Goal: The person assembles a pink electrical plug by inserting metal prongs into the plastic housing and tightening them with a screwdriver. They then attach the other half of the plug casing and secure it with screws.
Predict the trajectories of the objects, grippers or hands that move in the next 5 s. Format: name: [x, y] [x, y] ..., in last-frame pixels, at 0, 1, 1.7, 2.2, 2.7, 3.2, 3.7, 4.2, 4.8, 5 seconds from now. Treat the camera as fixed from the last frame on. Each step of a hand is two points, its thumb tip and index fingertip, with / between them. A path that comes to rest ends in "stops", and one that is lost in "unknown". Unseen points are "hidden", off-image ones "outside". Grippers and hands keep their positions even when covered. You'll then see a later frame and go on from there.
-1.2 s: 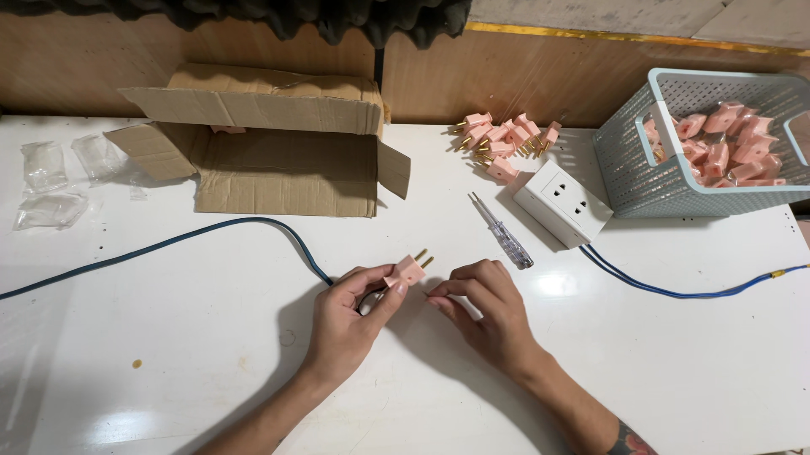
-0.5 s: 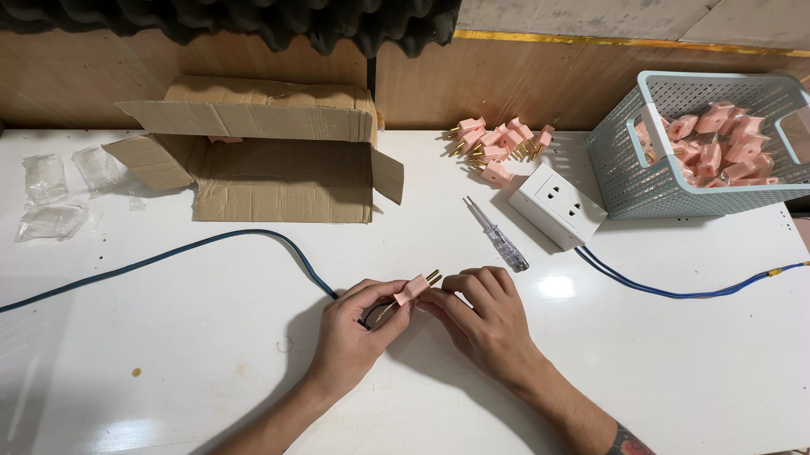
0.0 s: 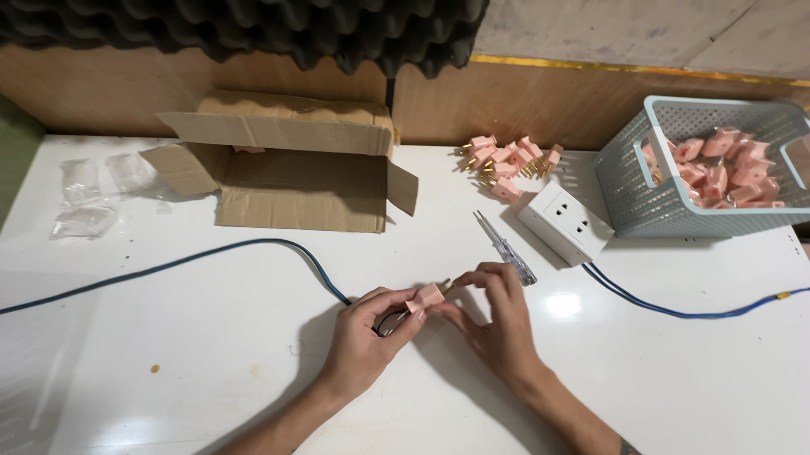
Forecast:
pink two-pin plug on blue cord: [428, 297] [384, 262] [387, 267] stops
clear-handled screwdriver: [505, 249] [444, 294] [446, 298] [450, 299] [449, 299] stops
left hand: [419, 315]/[420, 298] [385, 281]/[377, 264] [389, 283]/[382, 270] [389, 284]/[381, 271] [391, 285]/[381, 271] [387, 285]/[381, 274] stops
right hand: [437, 305]/[461, 280] [452, 304]/[456, 293] [450, 306]/[450, 295] [449, 306]/[455, 295] [449, 306]/[452, 295] [446, 311]/[458, 303] [448, 312]/[454, 308] [443, 306]/[448, 302] [431, 318]/[448, 297] [443, 312]/[448, 306]

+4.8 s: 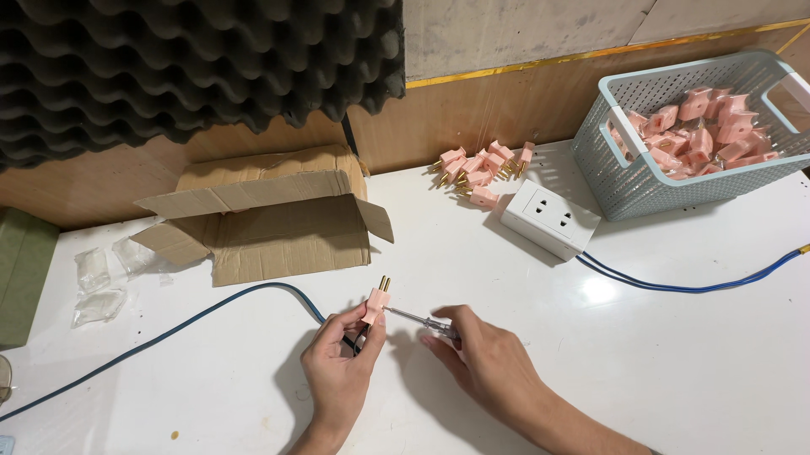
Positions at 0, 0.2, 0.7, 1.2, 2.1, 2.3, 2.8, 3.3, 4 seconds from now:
right hand: [427, 342]/[442, 317] [435, 334]/[438, 328] [428, 339]/[435, 335] [431, 335]/[433, 324] [432, 336]/[432, 321] [434, 333]/[430, 321] [440, 331]/[443, 322] [438, 329]/[443, 318] [445, 326]/[435, 312]

